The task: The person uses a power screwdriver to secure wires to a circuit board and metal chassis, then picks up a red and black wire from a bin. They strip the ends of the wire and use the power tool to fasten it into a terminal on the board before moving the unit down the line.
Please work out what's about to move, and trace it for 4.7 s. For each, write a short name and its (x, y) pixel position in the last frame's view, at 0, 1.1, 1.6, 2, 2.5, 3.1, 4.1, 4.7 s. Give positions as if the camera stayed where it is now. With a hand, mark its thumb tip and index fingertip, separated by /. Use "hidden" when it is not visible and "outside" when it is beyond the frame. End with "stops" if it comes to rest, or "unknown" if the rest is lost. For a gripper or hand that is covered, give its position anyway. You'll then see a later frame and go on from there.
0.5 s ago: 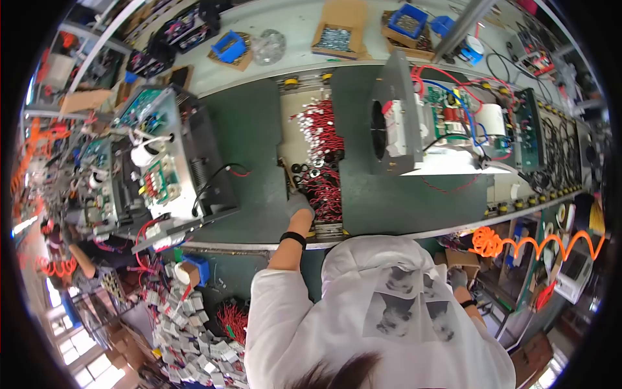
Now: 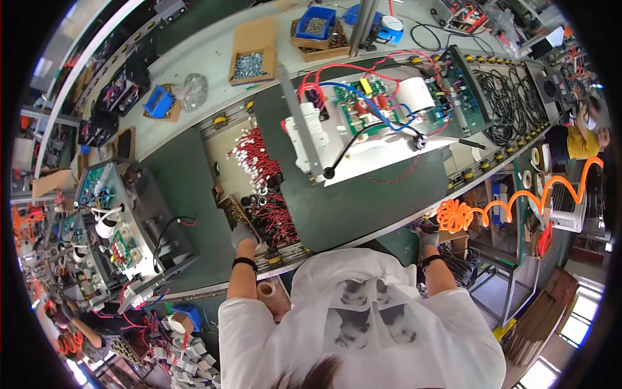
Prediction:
red pneumatic power screwdriver: hidden (508, 203) (515, 176) (509, 159) (506, 150) (505, 132) (413, 83) (405, 90)
left hand: (250, 233)/(244, 227) (408, 197)/(414, 199) (417, 175)/(420, 182) (413, 164)/(420, 170) (368, 124)/(358, 119) (393, 124)/(384, 113) (372, 138)/(374, 144) (373, 137)/(374, 145)
right hand: (416, 228)/(424, 223) (534, 193)/(526, 181) (526, 169)/(518, 158) (521, 151)/(512, 141) (529, 142)/(522, 128) (532, 119)/(522, 106) (400, 69)/(394, 71) (381, 87)/(379, 81)

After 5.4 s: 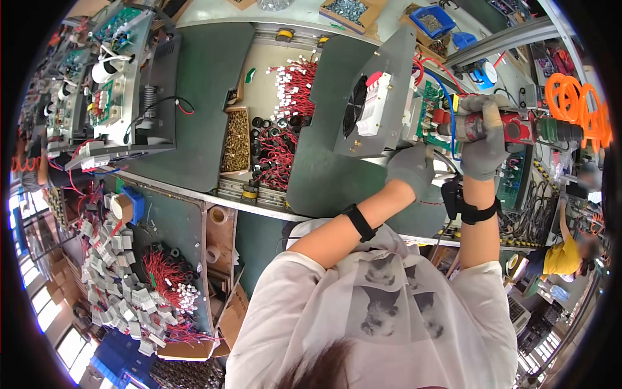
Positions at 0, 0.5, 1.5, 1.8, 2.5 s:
red pneumatic power screwdriver: (494, 127) (491, 129) (544, 268) (541, 267) (537, 278)
left hand: (429, 153)/(422, 156) (428, 154)/(422, 155) (481, 217)/(483, 199) (487, 218)/(487, 201) (498, 223)/(506, 212)
right hand: (485, 104)/(485, 102) (475, 107)/(476, 114) (559, 278)/(565, 264) (554, 277)/(558, 263) (554, 291)/(558, 279)

